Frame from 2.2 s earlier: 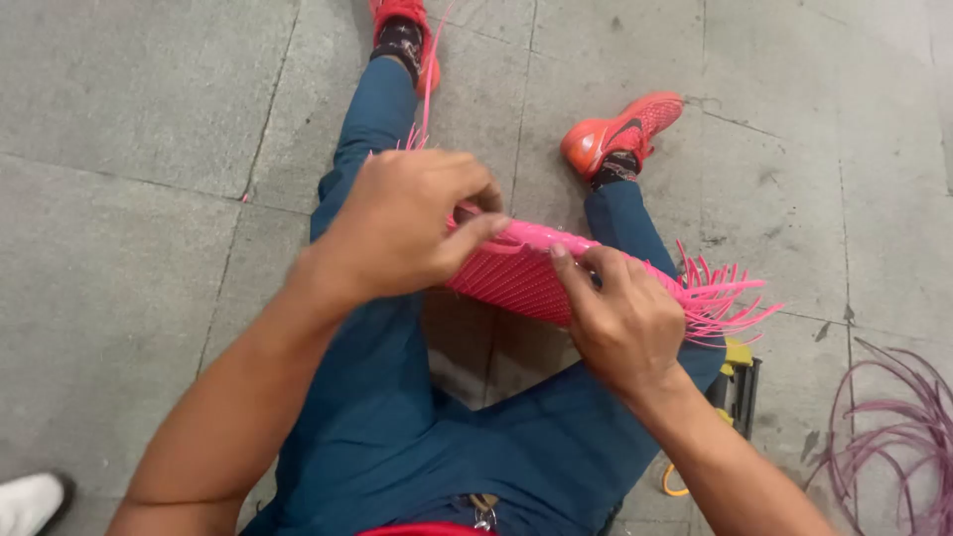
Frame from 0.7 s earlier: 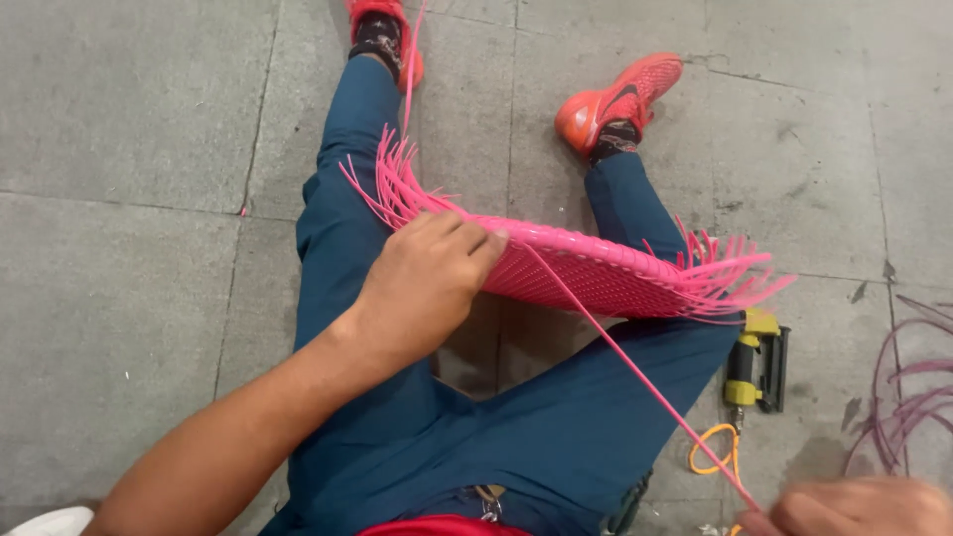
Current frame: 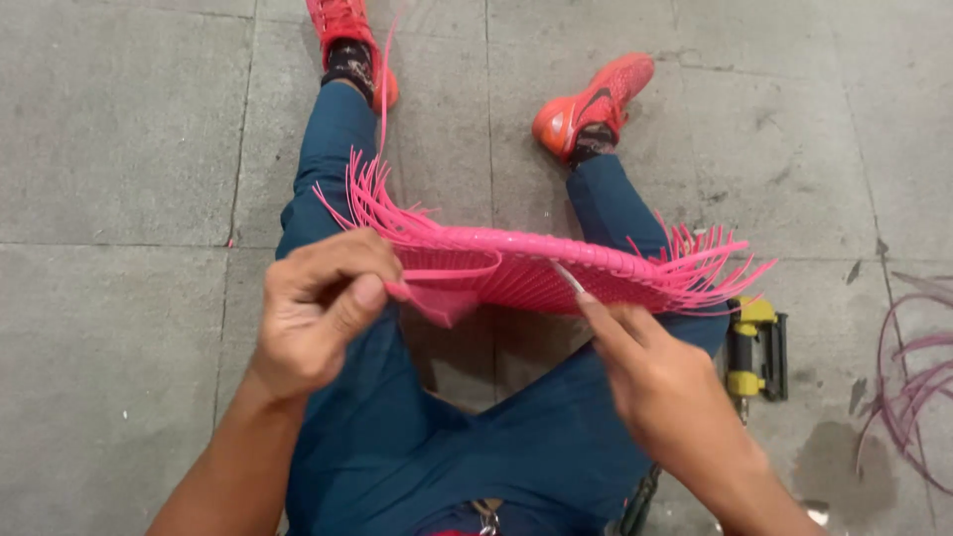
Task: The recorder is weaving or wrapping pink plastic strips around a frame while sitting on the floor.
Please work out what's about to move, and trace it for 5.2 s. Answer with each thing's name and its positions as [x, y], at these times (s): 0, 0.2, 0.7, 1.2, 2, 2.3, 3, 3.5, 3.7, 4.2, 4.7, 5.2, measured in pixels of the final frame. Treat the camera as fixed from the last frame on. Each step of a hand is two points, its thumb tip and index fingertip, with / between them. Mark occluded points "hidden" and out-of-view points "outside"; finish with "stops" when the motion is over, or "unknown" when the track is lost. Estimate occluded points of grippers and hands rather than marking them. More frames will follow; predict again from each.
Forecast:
pink woven frame: [529, 268] [529, 268] [508, 262] [522, 268] [518, 269] [520, 262] [520, 262] [529, 260] [527, 266] [535, 267] [548, 275] [511, 252]
pink plastic strip: [439, 275] [418, 296] [468, 290] [525, 260] [646, 299] [660, 390] [518, 264] [519, 266] [523, 268] [528, 267] [567, 276] [548, 276]
blue-handled metal weaving tool: [573, 284] [557, 273] [567, 261] [586, 269] [760, 351] [770, 415] [593, 279] [592, 271] [591, 275] [593, 275] [612, 284] [572, 278]
left hand: [385, 285]/[395, 292] [370, 281]/[378, 289] [438, 290]/[433, 274] [505, 259]/[486, 257] [491, 292]/[501, 251] [604, 377]/[596, 365] [493, 272]/[483, 262] [504, 273]/[490, 275] [507, 267]/[492, 267] [526, 265]/[512, 266] [547, 280]/[535, 282] [529, 302]/[530, 270]
right hand: [607, 359]/[590, 291] [588, 337]/[566, 287] [594, 282]/[577, 255] [564, 269]/[591, 268] [749, 352]/[771, 361] [732, 433]/[735, 387] [611, 305]/[611, 281] [593, 276]/[619, 274] [593, 279]/[612, 272] [593, 277]/[617, 273] [602, 286]/[631, 288] [579, 286]/[592, 284]

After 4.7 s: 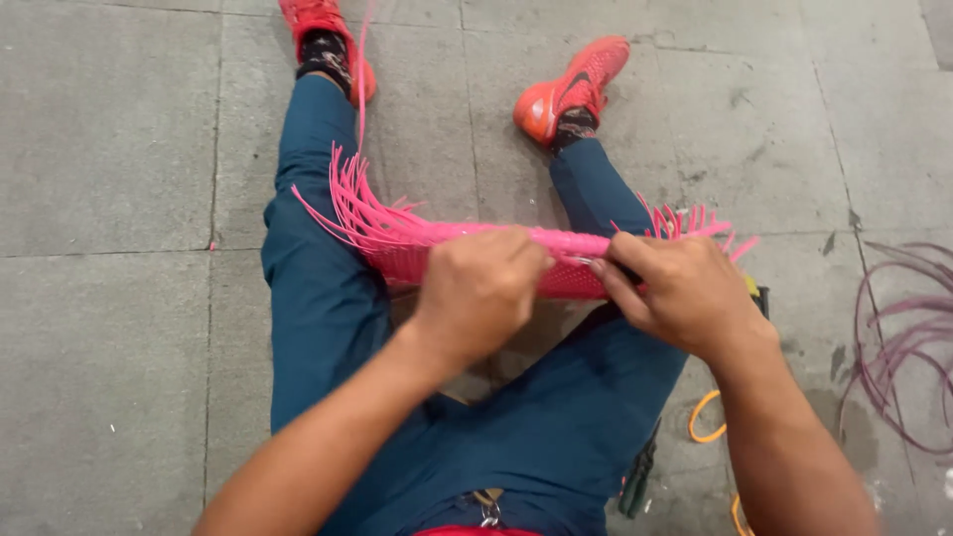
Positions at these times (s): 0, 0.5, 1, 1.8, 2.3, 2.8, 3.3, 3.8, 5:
pink woven frame: [543, 259] [506, 237] [486, 242] [482, 234] [472, 229] [486, 235] [495, 230] [508, 241] [516, 228]
pink plastic strip: [563, 259] [544, 260] [553, 293] [571, 359] [536, 303] [525, 258] [548, 245] [544, 272] [576, 240]
blue-handled metal weaving tool: [608, 266] [567, 262] [735, 283] [588, 244] [578, 234] [586, 247] [577, 246] [557, 282] hidden
left hand: [543, 264]/[530, 266] [526, 287]/[525, 254] [587, 283]/[606, 244] [556, 362]/[540, 350] [511, 303]/[511, 297] [509, 265]/[498, 259] [534, 251]/[515, 249] [531, 290]/[514, 281] [549, 247]/[531, 247]
right hand: [598, 269]/[627, 269] [575, 270]/[588, 268] [709, 277]/[730, 282] [619, 323]/[607, 239] [592, 297]/[595, 225] [594, 256]/[608, 251] [582, 250]/[593, 246] [563, 269]/[595, 290] [640, 260]/[601, 220]

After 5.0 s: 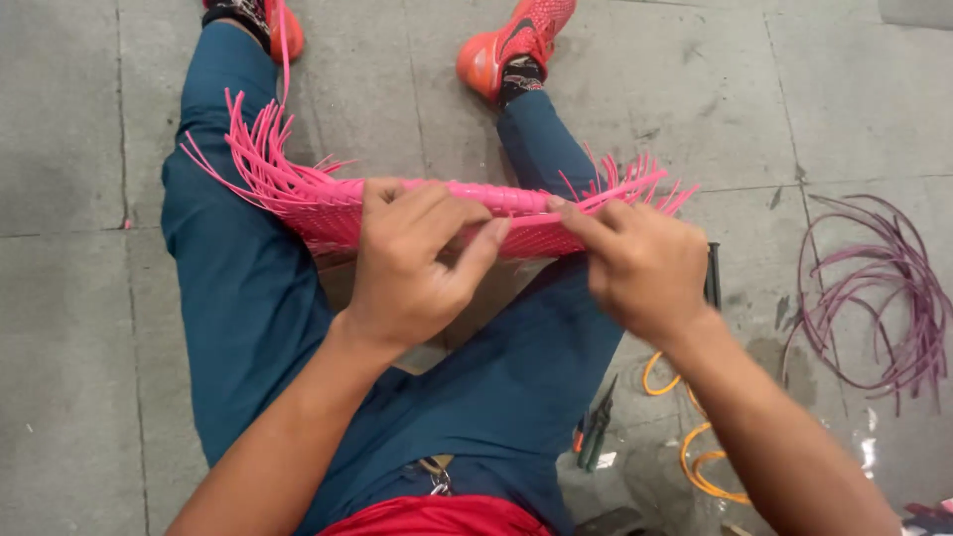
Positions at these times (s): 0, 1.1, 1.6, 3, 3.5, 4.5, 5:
pink woven frame: [469, 211] [457, 218] [453, 227] [428, 246] [410, 242] [448, 243] [450, 236]
pink plastic strip: [529, 220] [520, 237] [524, 244] [507, 267] hidden hidden hidden
blue-handled metal weaving tool: hidden [564, 230] [638, 280] [552, 251] [556, 223] hidden hidden
orange and blue pliers: [579, 435] [579, 435] [579, 435] [579, 435] [579, 435] [579, 435] [604, 417]
left hand: [502, 230]/[484, 231] [534, 259]/[512, 261] [531, 304]/[530, 267] [507, 269]/[483, 285] [524, 242]/[494, 260] [517, 387]/[514, 376] [596, 270]/[597, 220]
right hand: [601, 237]/[559, 198] [547, 240]/[582, 220] [631, 259]/[661, 266] [567, 258]/[531, 245] [602, 231]/[551, 215] [687, 328]/[678, 334] unknown

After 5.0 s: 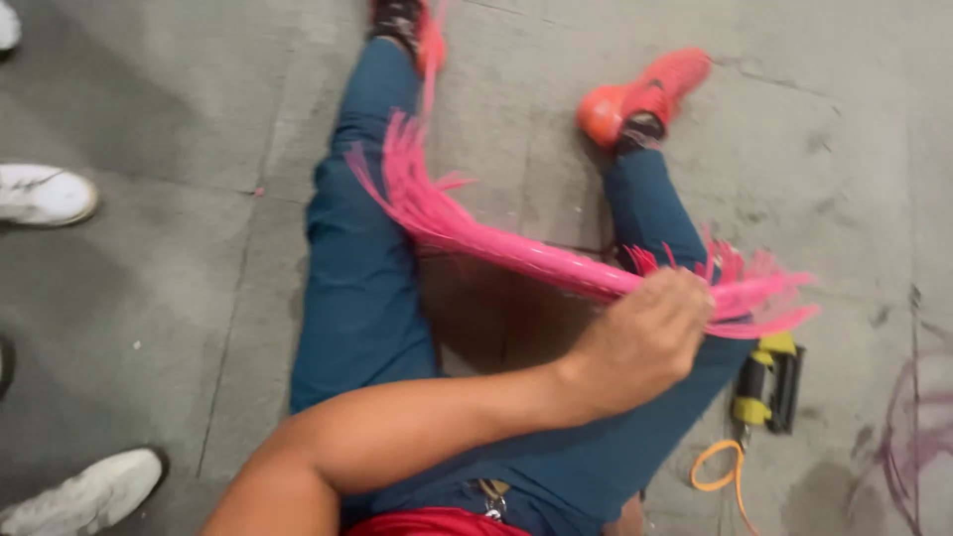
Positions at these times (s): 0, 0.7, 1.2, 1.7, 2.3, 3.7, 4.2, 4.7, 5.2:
pink woven frame: [536, 264] [549, 282] [588, 278] [588, 278] [588, 278] [588, 278] [535, 282] [522, 276] [534, 278]
long pink plastic strip: [430, 74] [430, 74] [441, 53] [351, 128] [352, 212] [420, 169] [456, 199] [424, 134] [401, 104]
blue-handled metal weaving tool: hidden hidden hidden hidden [417, 335] hidden [654, 237] [637, 326] [648, 322]
green-handled snips: [639, 499] [639, 499] hidden hidden [405, 281] hidden hidden hidden hidden
orange and blue pliers: [660, 480] [692, 468] [681, 497] stops
left hand: [682, 340]/[697, 292] [462, 271]/[467, 238] [447, 167]/[407, 150] [345, 110]/[320, 135] [332, 195]/[333, 224] [423, 178]/[426, 163] [455, 201]/[463, 189] [409, 145]/[424, 139] [489, 237]/[485, 240]

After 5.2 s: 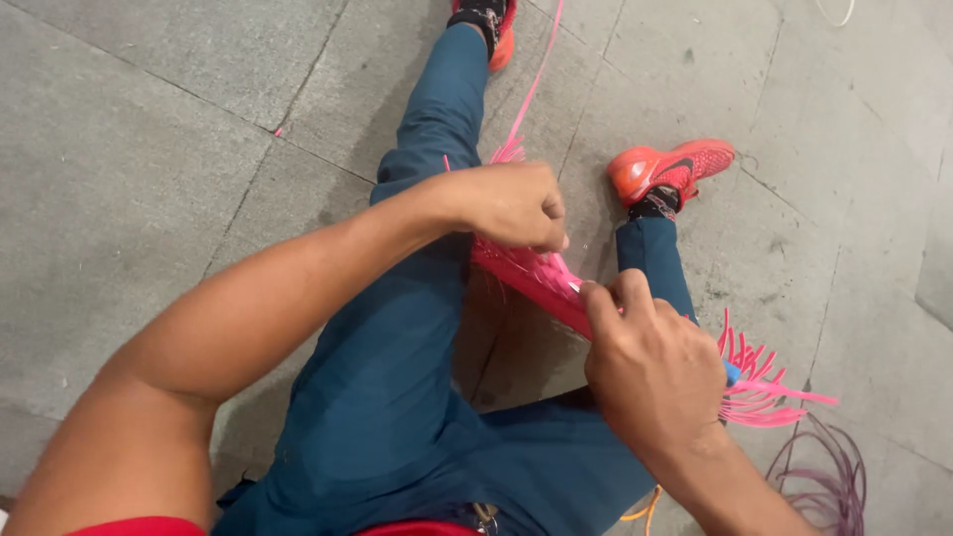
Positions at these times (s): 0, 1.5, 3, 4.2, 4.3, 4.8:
pink woven frame: [558, 290] [567, 275] [572, 287] [638, 305] stops
long pink plastic strip: [533, 89] [660, 182] [561, 195] [635, 390] [642, 402] [666, 350]
blue-handled metal weaving tool: [727, 371] [724, 359] [706, 394] [810, 504] [823, 527] outside
left hand: [556, 245]/[542, 245] [593, 172]/[582, 198] [565, 221]/[557, 204] [557, 263]/[579, 259] [557, 264]/[580, 259] [567, 283]/[582, 255]
right hand: [608, 325]/[593, 290] [616, 327]/[628, 316] [606, 322]/[593, 284] [671, 516]/outside outside [757, 444]/[775, 461]

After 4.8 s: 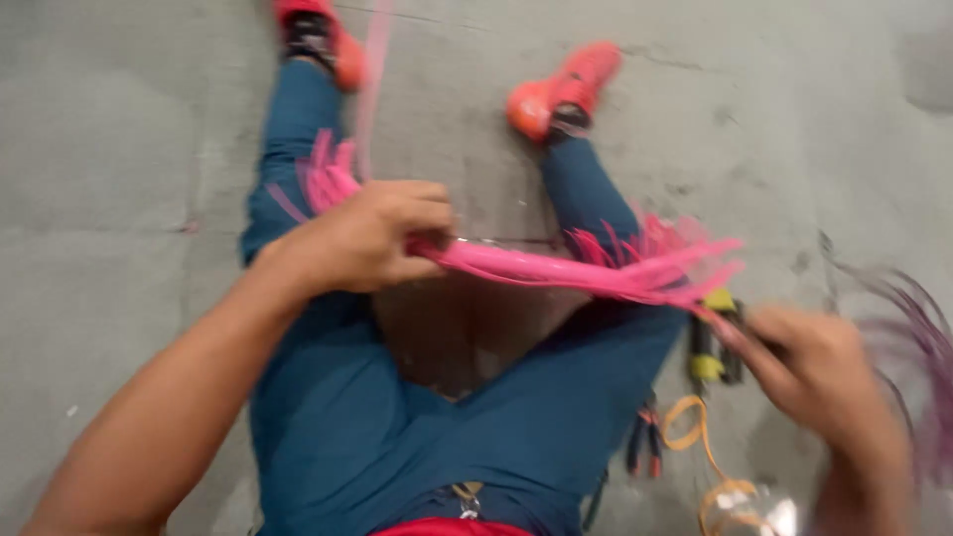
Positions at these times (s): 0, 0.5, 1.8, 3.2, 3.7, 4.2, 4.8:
pink woven frame: [514, 266] [510, 278] [483, 262] [502, 267] [508, 257] [491, 261] [491, 261]
long pink plastic strip: [581, 290] [592, 397] [429, 269] [497, 278] [591, 279] [600, 441] [476, 315]
blue-handled metal weaving tool: [804, 433] [807, 461] [500, 278] [545, 309] [725, 306] [649, 300] [541, 291]
left hand: [434, 272]/[432, 241] [472, 332]/[481, 298] [426, 244]/[413, 238] [469, 264]/[457, 257] [429, 291]/[451, 254] [507, 372]/[523, 366] [423, 307]/[419, 306]
right hand: [733, 342]/[761, 352] [765, 445]/[758, 393] [531, 303]/[515, 279] [526, 319]/[538, 294] [707, 299]/[728, 312] [695, 505]/[723, 488] [557, 361]/[550, 306]

